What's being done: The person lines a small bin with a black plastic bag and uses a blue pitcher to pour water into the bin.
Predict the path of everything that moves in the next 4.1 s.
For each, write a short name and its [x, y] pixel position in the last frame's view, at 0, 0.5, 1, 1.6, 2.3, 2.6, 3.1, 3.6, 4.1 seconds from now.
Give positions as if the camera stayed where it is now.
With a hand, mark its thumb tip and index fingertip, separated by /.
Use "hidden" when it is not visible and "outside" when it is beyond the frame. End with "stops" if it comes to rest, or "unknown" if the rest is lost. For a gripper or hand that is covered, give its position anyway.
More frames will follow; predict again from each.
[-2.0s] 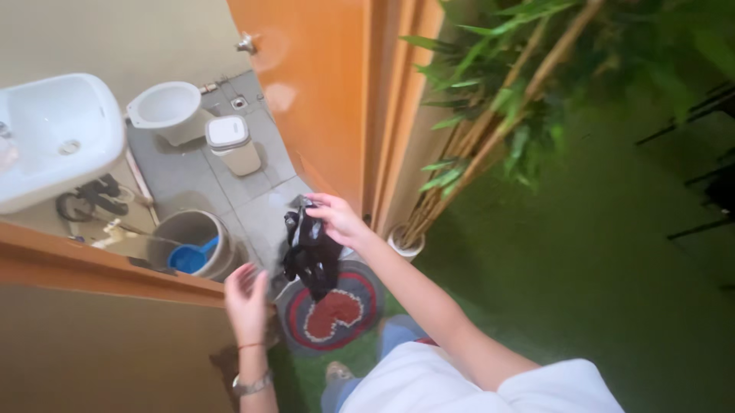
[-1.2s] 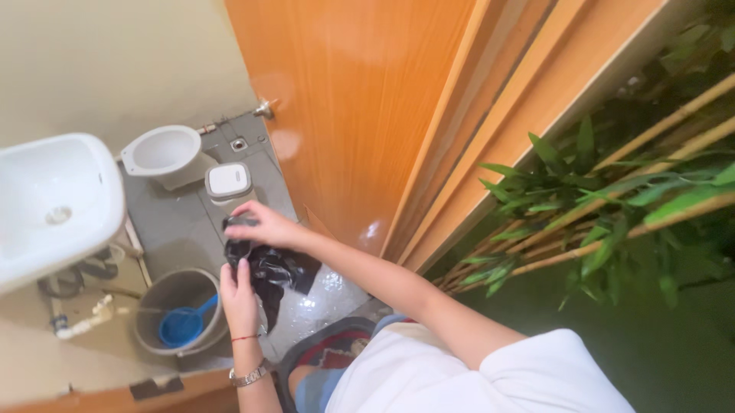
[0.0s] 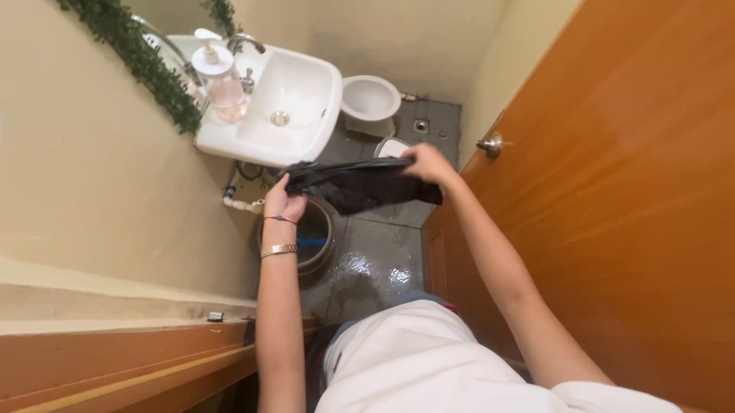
black plastic bag: [362, 186] [373, 180] [368, 191] [379, 211] [384, 184] [369, 177] [372, 179] [387, 190] [380, 167]
left hand: [287, 169]/[287, 171] [324, 189]/[302, 184] [315, 206]/[316, 186] [328, 226]/[331, 210] [322, 196]/[321, 184] [354, 176]/[346, 163] [326, 171]/[300, 170] [319, 198]/[326, 194] [343, 175]/[340, 162]
right hand: [406, 171]/[407, 159] [428, 136]/[427, 127] [433, 172]/[427, 153] [433, 202]/[428, 187] [438, 164]/[439, 156] [404, 169]/[419, 138] [419, 134]/[408, 138] [446, 139]/[439, 136] [419, 166]/[418, 142]

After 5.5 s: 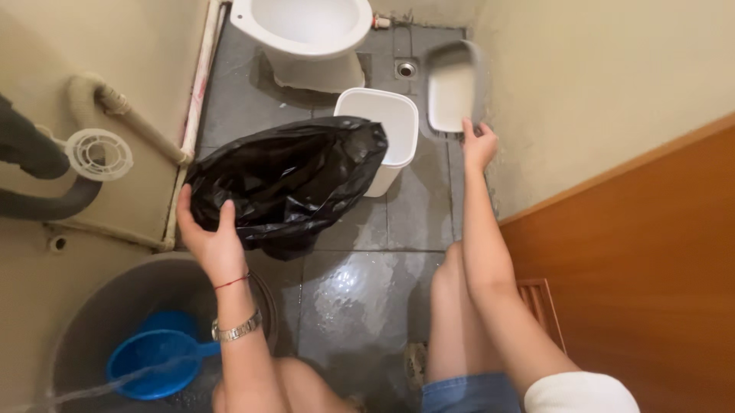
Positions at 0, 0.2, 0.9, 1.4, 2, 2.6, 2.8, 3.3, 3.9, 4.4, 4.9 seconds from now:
black plastic bag: [287, 184] [284, 195] [223, 193] [166, 237] [148, 169] [147, 67] [196, 53] [217, 56] [226, 123] [228, 143] [174, 171]
small white bin: [385, 138] [385, 138] [385, 138] [385, 138] [385, 138] [385, 138] [385, 138] [385, 138] [385, 138] [370, 164] [333, 149]
white and grey bin lid: [454, 88] [458, 151] [428, 188] stops
blue plastic pitcher: [157, 364] [157, 364] [157, 364] [157, 368] [138, 350] [318, 186] [328, 154] [231, 280] [173, 373] stops
left hand: [231, 203]/[189, 185] [235, 206]/[194, 187] [245, 182]/[179, 162] [240, 195]/[165, 171] [216, 90]/[146, 54] outside outside outside [212, 44]/[179, 22] [201, 104]/[156, 81] [217, 130]/[164, 102]
right hand: [462, 121]/[475, 127] [470, 153]/[467, 168] [292, 314]/[287, 304] [230, 342]/[230, 337] [199, 327]/[216, 323] [351, 175]/[353, 197] [358, 163]/[360, 179] [238, 258]/[242, 257] [369, 173]/[373, 153] [366, 161]/[376, 153] [370, 121]/[379, 125]

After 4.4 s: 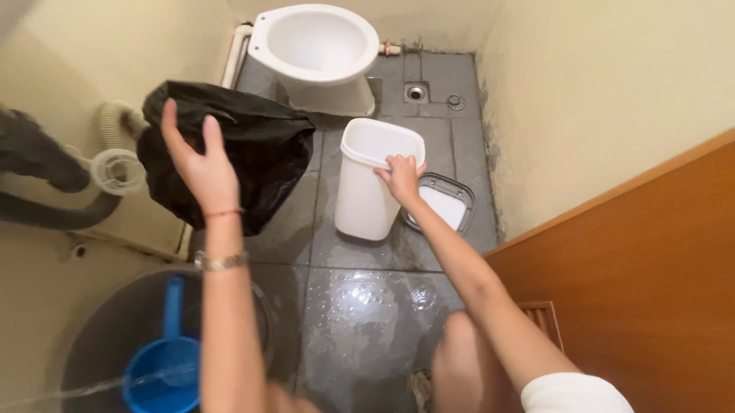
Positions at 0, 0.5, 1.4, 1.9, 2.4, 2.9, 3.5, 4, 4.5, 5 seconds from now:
black plastic bag: [235, 155] [184, 180] [164, 139] [167, 184] [186, 171] [250, 129] [311, 139] [313, 157] [316, 171] [316, 195]
small white bin: [377, 178] [348, 165] [339, 119] [347, 141] [326, 196] [319, 222] stops
left hand: [212, 120]/[174, 101] [223, 143]/[178, 119] [202, 147]/[150, 133] [209, 143]/[164, 124] [192, 148]/[154, 124] [172, 159]/[136, 119] [237, 178]/[217, 153] [274, 202]/[224, 177] [261, 207]/[229, 205] [341, 262]/[316, 216]
right hand: [375, 175]/[385, 167] [381, 137]/[390, 141] [400, 133]/[389, 145] [362, 143]/[376, 145] [347, 228]/[352, 219] [372, 84]/[378, 90] [392, 127]/[405, 93] [389, 155]/[390, 127] [393, 136]/[398, 102] [354, 198]/[344, 141]

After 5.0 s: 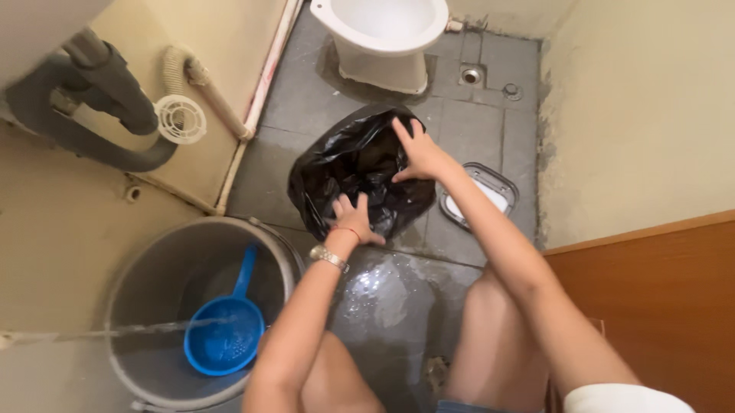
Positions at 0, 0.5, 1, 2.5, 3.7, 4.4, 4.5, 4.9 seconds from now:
black plastic bag: [362, 172] [369, 172] [373, 169] [390, 180] stops
left hand: [377, 244]/[357, 193] [330, 194]/[336, 178] [334, 154]/[320, 138] [359, 222]/[352, 214] [335, 192]/[336, 182] [365, 215]/[351, 209] [361, 220]/[350, 216] [335, 232]/[334, 224]
right hand: [400, 181]/[400, 120] [433, 185]/[427, 132] [427, 189]/[423, 134] [445, 204]/[448, 149] [376, 206]/[376, 199] [433, 157]/[426, 153] [447, 167]/[442, 162] [461, 175]/[456, 175]

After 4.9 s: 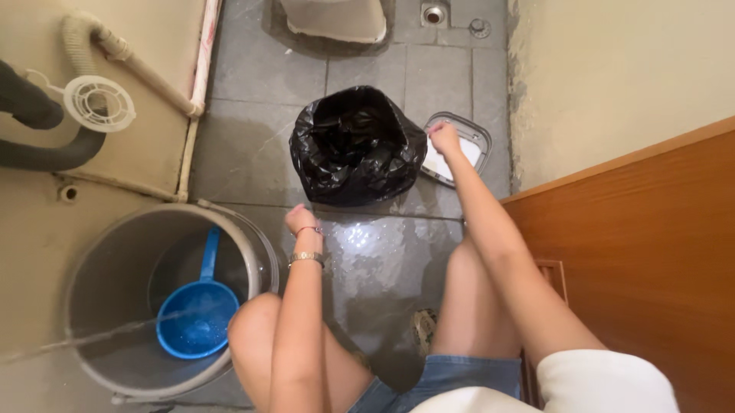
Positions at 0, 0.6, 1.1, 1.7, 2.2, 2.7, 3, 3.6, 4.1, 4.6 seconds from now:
black plastic bag: [357, 147] [353, 152] [297, 134] [282, 118] [265, 100] stops
small white bin: hidden hidden [329, 177] [324, 160] [304, 147] stops
white and grey bin lid: [459, 150] [451, 152] [445, 154] [414, 152] [400, 142] [395, 155] [396, 155] [379, 154] [370, 190] [387, 184]
blue plastic pitcher: [197, 318] [197, 318] [197, 318] [197, 318] [197, 318] [201, 321] [216, 309] [174, 272] [326, 196] [395, 150]
left hand: [305, 208]/[304, 200] [336, 185]/[338, 198] [289, 153]/[265, 155] [319, 145]/[319, 135] [237, 227]/[241, 224] [225, 266]/[220, 257] [202, 265]/[191, 265] [167, 302]/[161, 331] [296, 205]/[274, 229] [370, 155]/[353, 161]
right hand: [428, 131]/[424, 131] [460, 158]/[460, 159] [430, 165]/[430, 163] [450, 121]/[449, 120] [431, 120]/[431, 120] [421, 131]/[422, 130] [425, 130]/[424, 129] [426, 122]/[421, 122] [394, 137]/[395, 141] [403, 135]/[410, 133]

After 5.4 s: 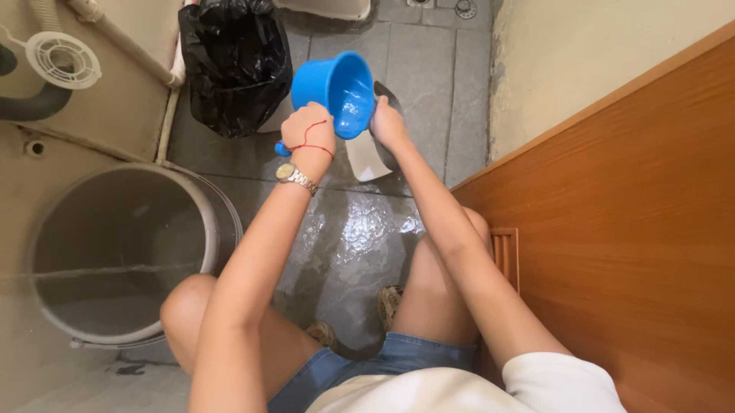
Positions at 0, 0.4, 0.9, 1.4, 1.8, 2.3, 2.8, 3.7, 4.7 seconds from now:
black plastic bag: [235, 67] [235, 67] [235, 67] [235, 67] [235, 67] [235, 67] [238, 69] [323, 84] [328, 133]
small white bin: [273, 118] [273, 118] [273, 118] [273, 118] [273, 118] [273, 118] [297, 126] [343, 143] [338, 150]
white and grey bin lid: [372, 149] [411, 121] [400, 110] [391, 40] [384, 45] [368, 58] [423, 62] [424, 27] [353, 73]
blue plastic pitcher: [335, 94] [324, 91] [153, 164] [132, 254] [136, 221] stops
left hand: [323, 113]/[316, 119] [319, 127]/[307, 132] [150, 212]/[162, 236] [141, 275]/[149, 299] [206, 170]/[203, 166] [350, 89]/[306, 83] [286, 83]/[287, 86] [323, 122]/[324, 121] [311, 93]/[299, 86]
right hand: [373, 111]/[381, 106] [373, 112]/[378, 104] [381, 90]/[388, 85] [463, 48]/[451, 48] [429, 66]/[415, 59] [421, 50]/[412, 53] [426, 54]/[454, 38] [433, 28]/[464, 19] [383, 98]/[386, 106]

